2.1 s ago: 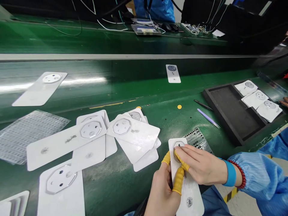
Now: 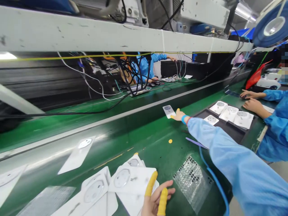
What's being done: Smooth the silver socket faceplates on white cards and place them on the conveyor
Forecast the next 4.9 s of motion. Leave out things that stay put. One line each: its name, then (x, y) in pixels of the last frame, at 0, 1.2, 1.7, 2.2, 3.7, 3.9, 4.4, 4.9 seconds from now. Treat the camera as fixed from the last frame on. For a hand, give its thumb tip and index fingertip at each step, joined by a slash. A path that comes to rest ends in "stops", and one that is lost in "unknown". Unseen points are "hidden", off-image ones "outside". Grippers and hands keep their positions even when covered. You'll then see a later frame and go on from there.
white card with silver faceplate: (169, 112) (156, 183) (183, 194) (179, 190) (175, 199) (175, 200) (178, 204) (177, 204)
clear sheet of black dot stickers: (193, 182) (192, 181) (187, 190) (181, 191) (188, 169) stops
right hand: (175, 114)/(177, 112) (206, 189)/(199, 187) (204, 199)/(194, 194) (183, 190)/(178, 189) (174, 178)/(172, 182) (176, 180)/(173, 184) (179, 182)/(176, 186) (186, 193)/(178, 190)

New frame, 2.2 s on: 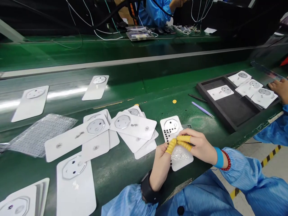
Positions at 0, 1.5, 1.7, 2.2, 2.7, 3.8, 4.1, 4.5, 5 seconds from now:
white card with silver faceplate: (176, 143) (173, 149) (173, 149) (177, 154) (178, 155) (164, 142) (166, 143) (167, 143) (159, 141)
clear sheet of black dot stickers: (177, 144) (187, 129) stops
left hand: (181, 142)/(182, 149) (177, 153)/(169, 135) (176, 153)/(170, 135) (177, 151)/(172, 137) (179, 152)/(172, 139) (164, 139)/(146, 127) (166, 141)/(149, 128) (166, 140)/(150, 127) (160, 136)/(138, 125)
right hand: (180, 143)/(176, 142) (175, 132)/(172, 134) (176, 134)/(173, 137) (179, 136)/(175, 139) (184, 147)/(176, 142) (187, 110)/(187, 111) (187, 110)/(186, 112) (187, 110)/(186, 111) (188, 117)/(187, 116)

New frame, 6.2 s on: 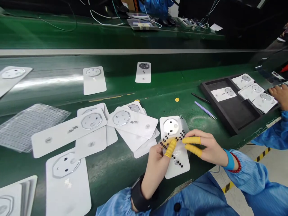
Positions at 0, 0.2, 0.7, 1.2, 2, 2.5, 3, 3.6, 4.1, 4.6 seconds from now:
white card with silver faceplate: (175, 147) (175, 145) (175, 151) (174, 146) (179, 154) (179, 160) (230, 92) (224, 95) stops
white card with silver faceplate: (144, 72) (144, 72) (144, 72) (144, 72) (144, 72) (144, 72) (144, 72) (136, 54) (124, 27) (147, 136)
clear sheet of black dot stickers: (176, 144) (176, 141) (178, 143) (194, 126) (194, 126) (194, 126) (194, 126) (194, 126) (194, 126) (192, 132)
left hand: (179, 145)/(180, 145) (177, 147)/(178, 150) (179, 146)/(178, 147) (177, 148)/(171, 134) (181, 160)/(175, 140) (181, 160)/(173, 141) unknown
right hand: (185, 149)/(181, 143) (181, 141)/(177, 139) (183, 144)/(180, 145) (192, 129)/(190, 130) (187, 144)/(175, 140) (184, 149)/(174, 143) (234, 91)/(233, 88) unknown

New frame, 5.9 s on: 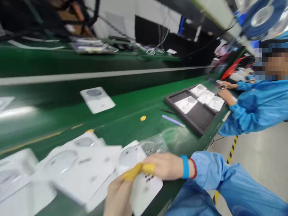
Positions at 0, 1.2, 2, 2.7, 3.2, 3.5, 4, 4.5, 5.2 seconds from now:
white card with silver faceplate: (140, 177) (144, 172) (146, 173) (140, 177) (146, 183) (147, 186) (149, 189) (151, 193) (149, 179)
clear sheet of black dot stickers: (151, 157) (150, 160) (150, 160) (148, 143) (148, 143) (148, 143) (148, 143) (148, 143) (149, 152)
left hand: (139, 173)/(141, 170) (147, 169)/(151, 165) (145, 165)/(152, 167) (144, 178)/(135, 158) (148, 181)/(138, 163) (148, 178)/(139, 164) (149, 176)/(144, 160) (151, 179)/(143, 168) (151, 163)/(155, 165)
right hand: (144, 176)/(144, 174) (155, 173)/(143, 177) (155, 168)/(152, 168) (141, 166)/(135, 168) (151, 164)/(133, 167) (153, 169)/(135, 171) (151, 170)/(135, 168) (153, 178)/(138, 174) (164, 157)/(153, 161)

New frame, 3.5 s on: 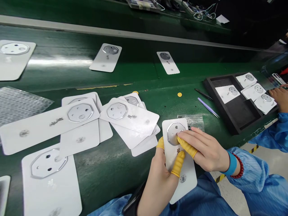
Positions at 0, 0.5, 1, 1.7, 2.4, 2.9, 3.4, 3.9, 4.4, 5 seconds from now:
white card with silver faceplate: (180, 159) (184, 164) (182, 166) (178, 152) (175, 155) (164, 146) (168, 158) (185, 165) (187, 170) (190, 176)
clear sheet of black dot stickers: (191, 123) (191, 123) (191, 123) (187, 130) (184, 132) (172, 119) (167, 115) stops
left hand: (182, 153)/(173, 136) (188, 153)/(180, 136) (185, 156)/(176, 141) (186, 141)/(186, 143) (177, 141)/(174, 146) (168, 135)/(168, 132) (169, 146)/(145, 122) (187, 153)/(183, 139) (192, 158)/(186, 153) (200, 162)/(191, 161)
right hand: (193, 149)/(177, 144) (192, 149)/(181, 142) (190, 156)/(176, 146) (199, 141)/(188, 140) (191, 157)/(179, 153) (194, 132)/(191, 134) (218, 136)/(220, 139) (200, 143)/(198, 144) (190, 144)/(182, 147) (192, 155)/(184, 150)

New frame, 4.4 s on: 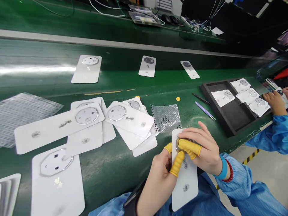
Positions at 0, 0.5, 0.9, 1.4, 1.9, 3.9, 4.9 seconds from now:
white card with silver faceplate: (184, 169) (187, 173) (186, 175) (195, 135) hidden (223, 96) (223, 96)
white card with silver faceplate: (190, 70) (190, 70) (190, 70) (190, 70) (190, 70) (207, 66) (128, 118)
clear sheet of black dot stickers: (166, 118) (166, 118) (166, 118) (166, 118) (167, 117) (183, 139) (183, 139)
left hand: (188, 156)/(183, 152) (194, 158)/(187, 159) (189, 162)/(180, 168) (174, 138)/(173, 132) (177, 127)/(174, 116) (151, 130)/(149, 119) (137, 132)/(128, 124)
right hand: (186, 144)/(179, 146) (188, 153)/(180, 149) (193, 158)/(179, 151) (206, 119)/(205, 106) unknown

